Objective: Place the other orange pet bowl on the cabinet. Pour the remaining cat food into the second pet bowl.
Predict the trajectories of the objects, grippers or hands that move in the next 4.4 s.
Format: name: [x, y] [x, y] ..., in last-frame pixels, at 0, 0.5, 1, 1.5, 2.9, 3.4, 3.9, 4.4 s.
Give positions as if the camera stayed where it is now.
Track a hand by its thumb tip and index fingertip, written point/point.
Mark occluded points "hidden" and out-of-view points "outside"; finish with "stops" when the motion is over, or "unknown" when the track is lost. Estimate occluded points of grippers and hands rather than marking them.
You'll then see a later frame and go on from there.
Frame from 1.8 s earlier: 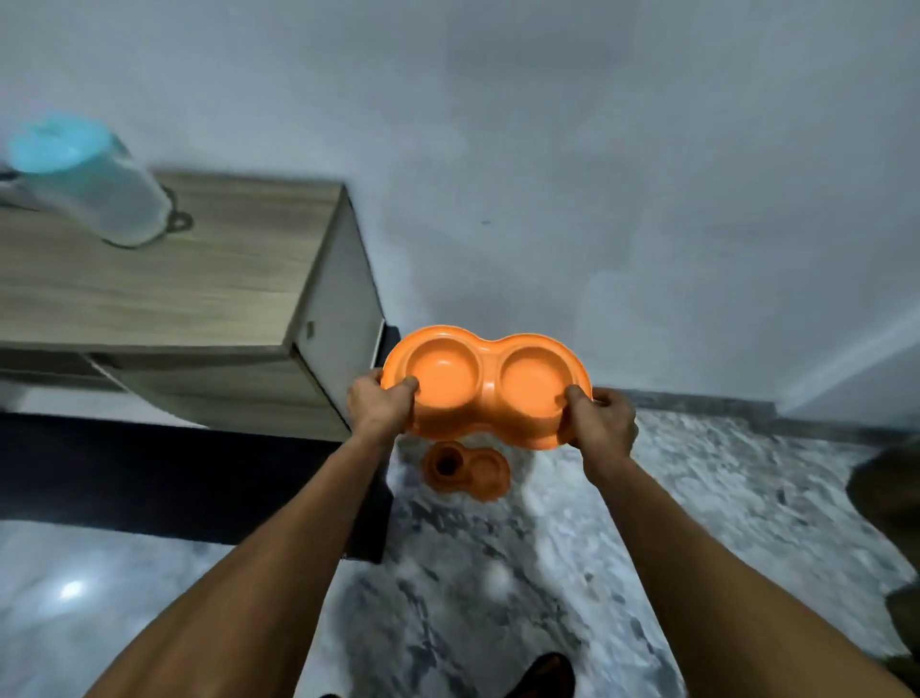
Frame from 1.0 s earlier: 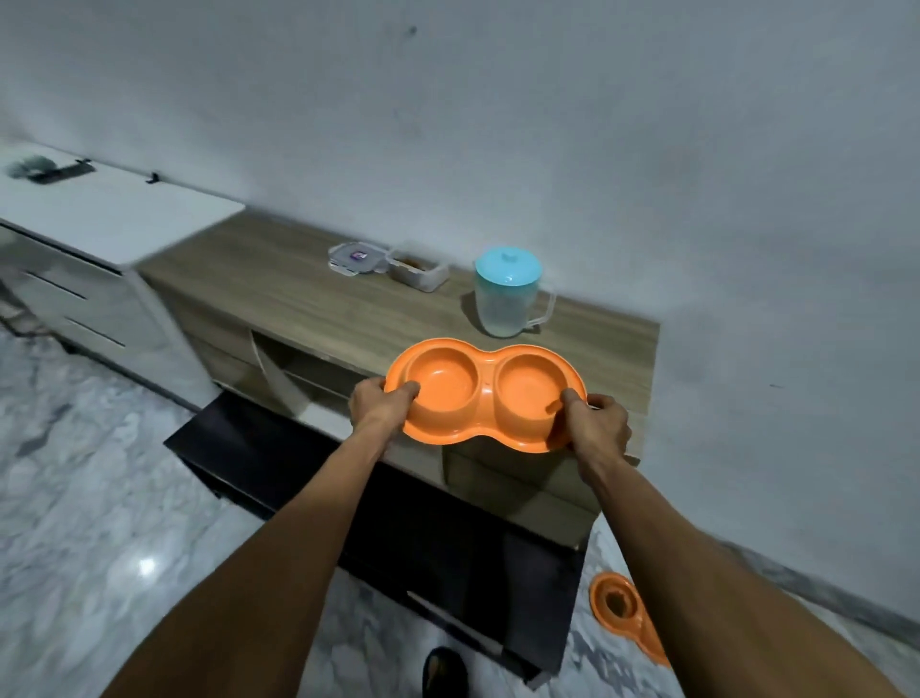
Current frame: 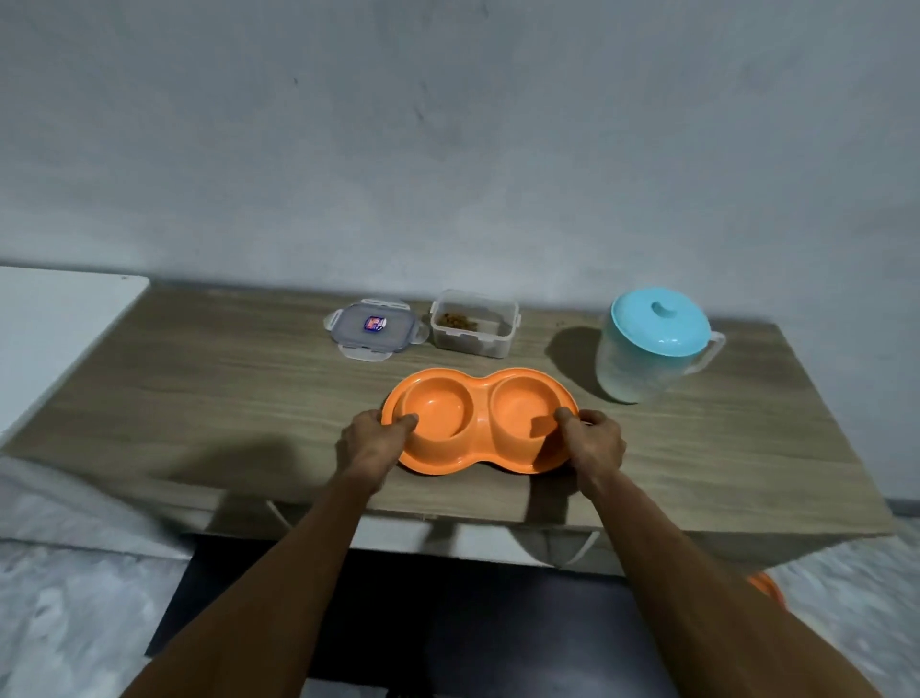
clear plastic food container: [474, 325] [474, 325] [473, 323] [481, 327] [452, 351] [453, 348] [477, 312] [470, 327]
left hand: [416, 409]/[402, 428] [426, 400]/[409, 420] [446, 451]/[403, 390] stops
right hand: [561, 406]/[576, 412] [561, 391]/[580, 406] [496, 318]/[513, 333] [512, 327]/[520, 334] [470, 390]/[487, 378] [474, 387]/[492, 373] [510, 314]/[521, 321] [507, 329]/[512, 334]

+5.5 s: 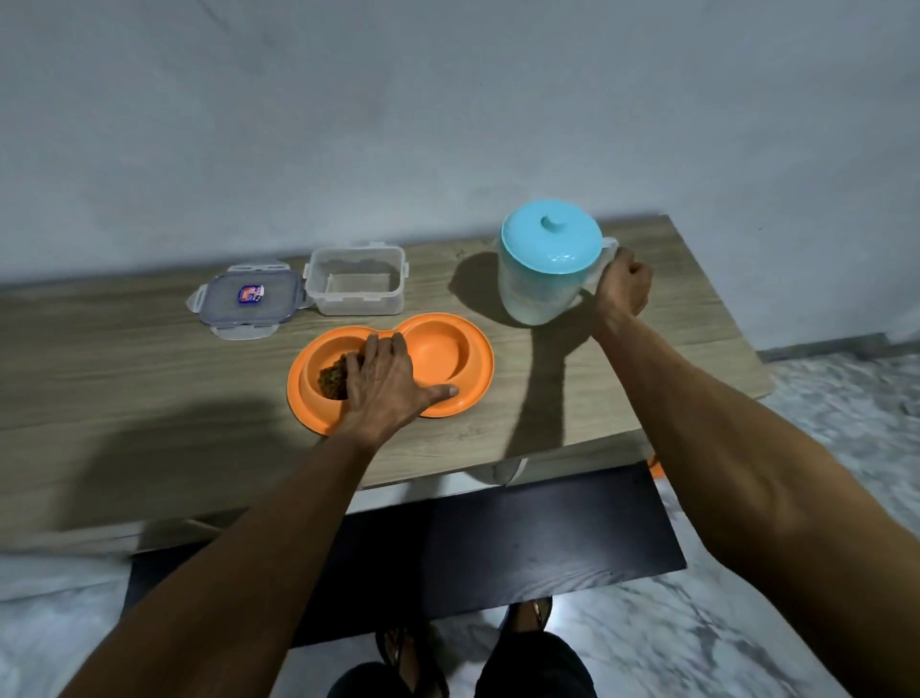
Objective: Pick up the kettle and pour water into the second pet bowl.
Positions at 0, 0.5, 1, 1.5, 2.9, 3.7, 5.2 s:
clear water pitcher with blue lid: [548, 262] [547, 261] [516, 282] [505, 282] [515, 277] [513, 276] [517, 269]
right hand: [624, 251]/[611, 262] [585, 238]/[587, 243] [559, 233]/[561, 247] [546, 221]/[562, 237] [554, 211]/[568, 233] [555, 209]/[568, 230] [562, 233]/[563, 239]

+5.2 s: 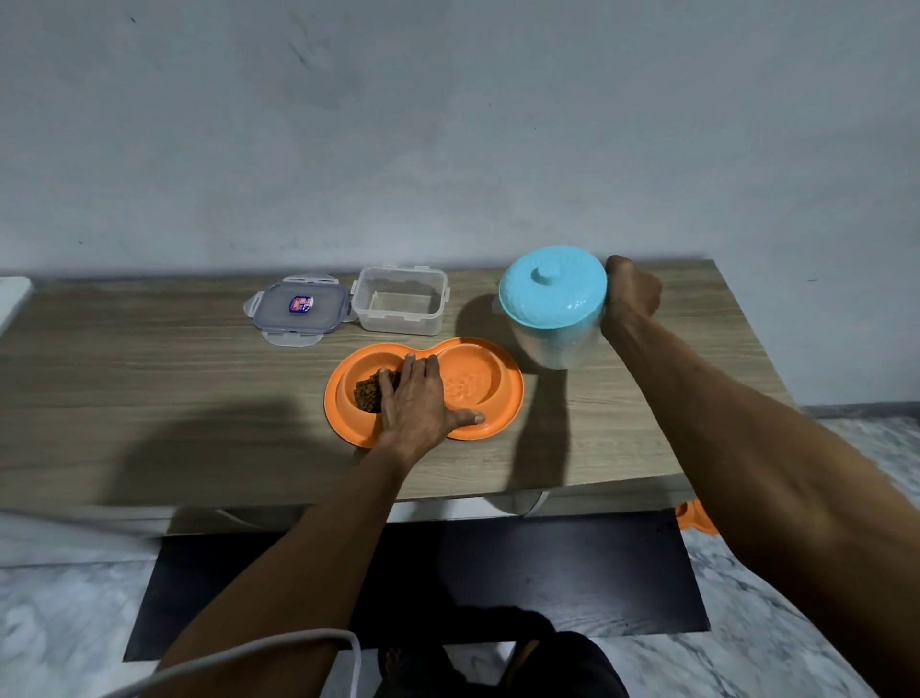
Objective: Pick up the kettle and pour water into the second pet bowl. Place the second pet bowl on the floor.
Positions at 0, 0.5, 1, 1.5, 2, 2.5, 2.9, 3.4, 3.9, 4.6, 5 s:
orange double pet bowl: [424, 390] [424, 390] [424, 390] [430, 389] [446, 399] [608, 438] [839, 489] outside outside [767, 500] [737, 511]
left hand: [482, 414]/[432, 353] [482, 413]/[431, 353] [465, 392]/[417, 345] [358, 386]/[323, 398] [373, 398]/[354, 415] [560, 445]/[522, 455] [847, 509]/[783, 503] outside outside [808, 497]/[790, 506] [763, 516]/[767, 521]
right hand: [602, 274]/[602, 279] [599, 276]/[599, 276] [645, 293]/[619, 308] [506, 361]/[530, 381] [506, 396]/[528, 413] [731, 477]/[739, 492] outside outside outside [880, 506]/[882, 507] [830, 515]/[834, 519]

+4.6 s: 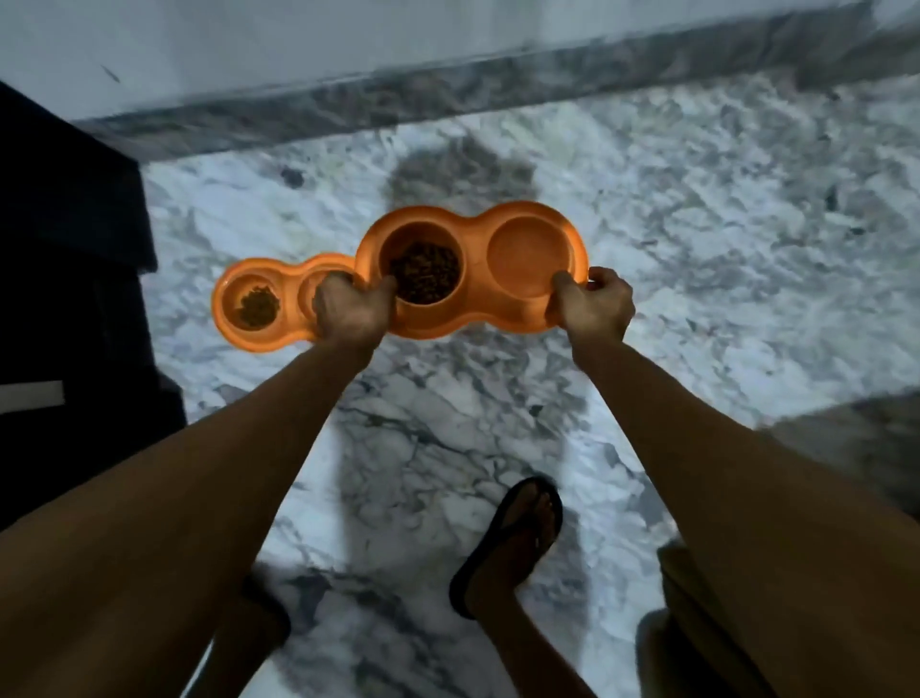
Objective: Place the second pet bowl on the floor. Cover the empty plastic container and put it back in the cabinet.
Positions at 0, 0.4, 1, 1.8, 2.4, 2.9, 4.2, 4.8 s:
orange double pet bowl: [473, 269] [471, 294] [468, 294] [422, 327] stops
left hand: [400, 269]/[375, 293] [415, 305]/[403, 316] [420, 300]/[383, 306] unknown
right hand: [557, 268]/[580, 269] [526, 289]/[545, 292] [527, 290]/[544, 291] unknown

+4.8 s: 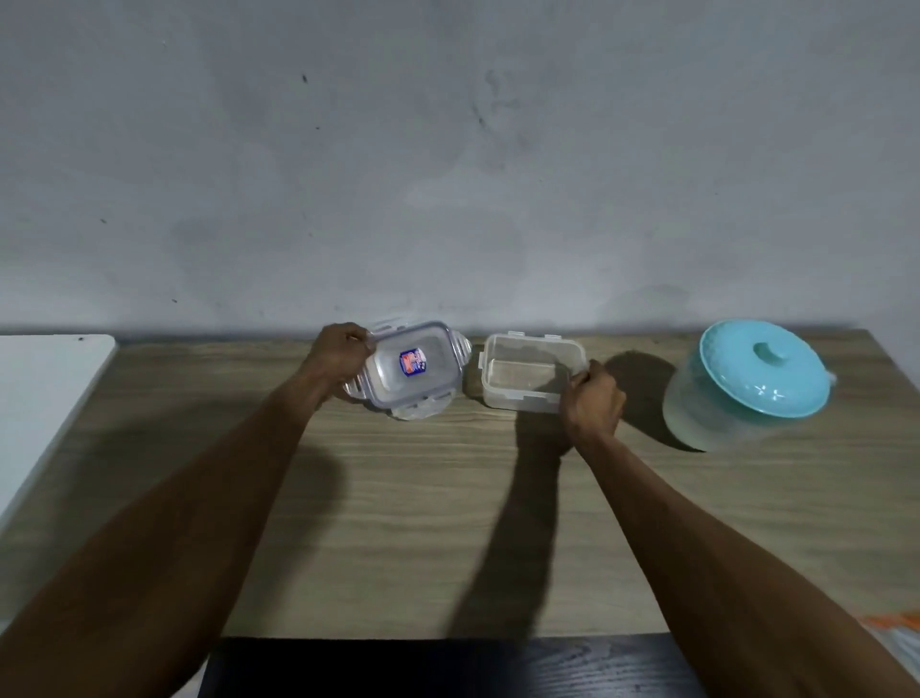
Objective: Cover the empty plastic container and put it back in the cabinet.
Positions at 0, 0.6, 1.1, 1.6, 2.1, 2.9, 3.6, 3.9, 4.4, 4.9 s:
clear plastic food container: [532, 373] [532, 373] [532, 373] [532, 373] [526, 385] [533, 381] [534, 379] [534, 382] [548, 459] outside
plastic clip lid with blue rim and sticker: [413, 366] [519, 345] [533, 359] [534, 358] [529, 362] [535, 361] [535, 360] [536, 364] [550, 442] outside
left hand: [369, 348]/[369, 343] [478, 312]/[483, 312] [501, 326]/[499, 323] [510, 362]/[472, 327] [513, 375]/[486, 343] [512, 371]/[500, 349] [506, 370]/[499, 359] [507, 372]/[501, 364] [510, 451]/[506, 450] outside
right hand: [580, 374]/[577, 375] [611, 357]/[590, 361] [602, 365]/[591, 371] [529, 387]/[561, 313] [525, 414]/[532, 323] [562, 364]/[577, 369] [561, 359]/[567, 369] [562, 360]/[567, 369] [588, 432]/[591, 427] outside/[598, 655]

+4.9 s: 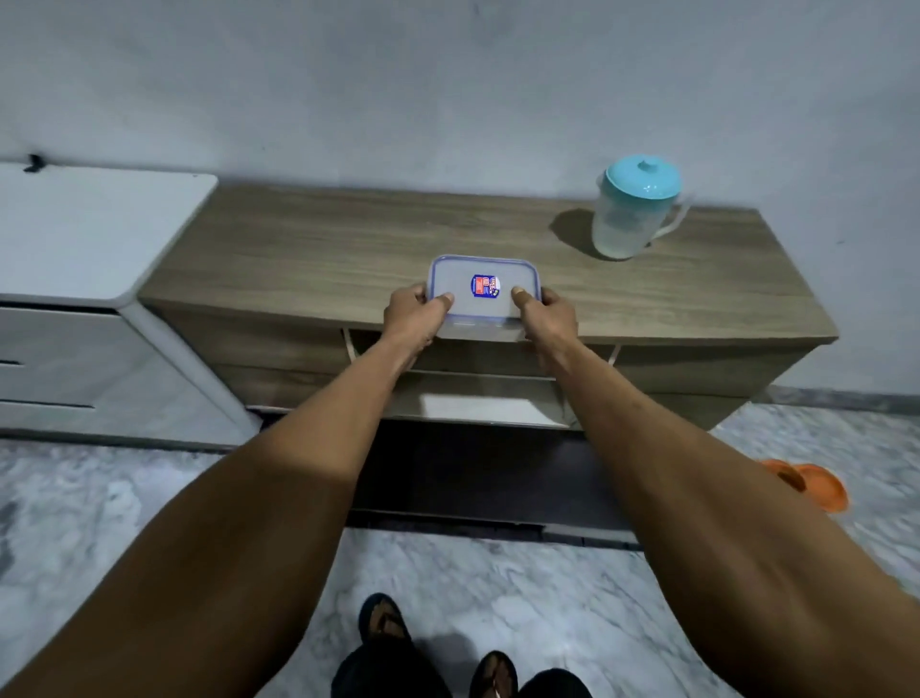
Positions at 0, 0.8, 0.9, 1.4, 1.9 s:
clear plastic food container: [484, 305] [416, 374] [417, 365] [416, 349] [408, 354]
plastic clip lid with blue rim and sticker: [484, 288] [414, 367] [415, 356] [414, 342] [407, 345]
left hand: [449, 293]/[449, 291] [398, 377]/[383, 370] [397, 364]/[381, 355] [389, 352]/[385, 353] [354, 438]/[345, 429]
right hand: [513, 288]/[514, 294] [436, 361]/[441, 365] [437, 355]/[449, 356] [434, 344]/[446, 342] [480, 403]/[483, 403]

